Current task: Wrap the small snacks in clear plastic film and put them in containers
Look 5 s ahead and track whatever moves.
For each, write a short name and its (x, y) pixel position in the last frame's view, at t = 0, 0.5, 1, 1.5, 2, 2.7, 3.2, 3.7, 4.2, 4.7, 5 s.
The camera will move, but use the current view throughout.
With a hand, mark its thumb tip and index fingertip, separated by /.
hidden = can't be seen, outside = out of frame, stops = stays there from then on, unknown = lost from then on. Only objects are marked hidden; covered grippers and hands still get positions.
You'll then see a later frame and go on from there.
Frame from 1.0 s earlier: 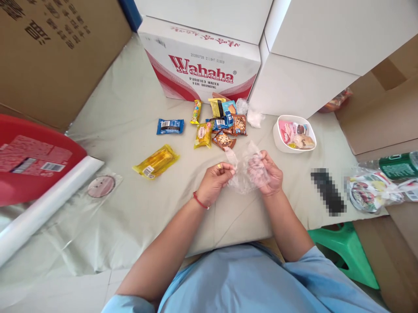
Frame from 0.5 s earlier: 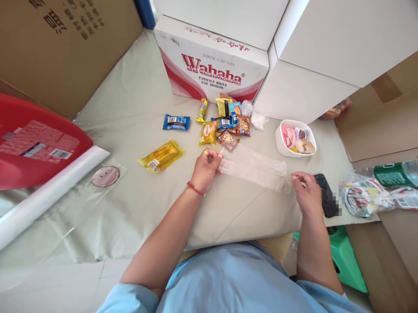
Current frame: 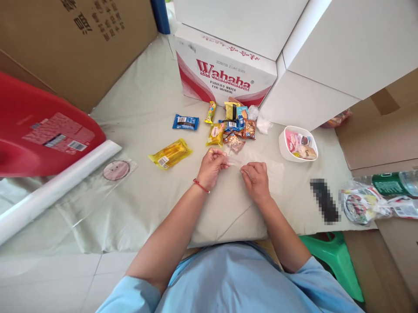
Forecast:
clear plastic film sheet: (251, 170) (242, 166) (244, 168) (245, 176) (260, 178) (253, 179) (227, 199) (238, 195) stops
small narrow yellow snack packet: (210, 112) (210, 112) (210, 112) (210, 112) (210, 112) (210, 112) (210, 112) (210, 112) (210, 112) (210, 112) (220, 109)
left hand: (229, 154)/(220, 154) (227, 149)/(223, 162) (235, 160)/(231, 164) (250, 174)/(240, 170) (268, 185)/(257, 178) (251, 175)/(238, 176) (198, 169)/(194, 169) (218, 198)/(220, 183) (222, 203)/(223, 184) stops
right hand: (242, 171)/(240, 170) (250, 169)/(250, 171) (251, 172)/(253, 174) (246, 176)/(247, 179) (270, 179)/(268, 180) (276, 184)/(272, 184) (271, 179)/(272, 180) (274, 172)/(275, 173) (236, 141)/(232, 144) (183, 127)/(184, 117) (198, 111)/(207, 103)

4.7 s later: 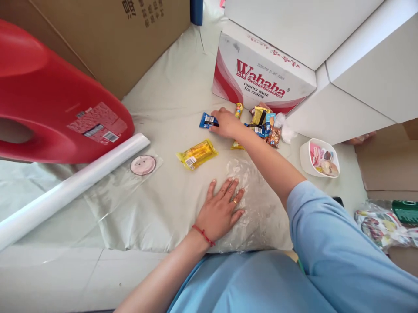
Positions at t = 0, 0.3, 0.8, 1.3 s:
small narrow yellow snack packet: (238, 110) (250, 111) (271, 111) (292, 127)
light blue and orange biscuit packet: (270, 118) (270, 118) (276, 131) (281, 142)
right hand: (211, 127)/(212, 116) (227, 111)/(235, 105) (261, 116)/(271, 108) (281, 127)/(285, 128)

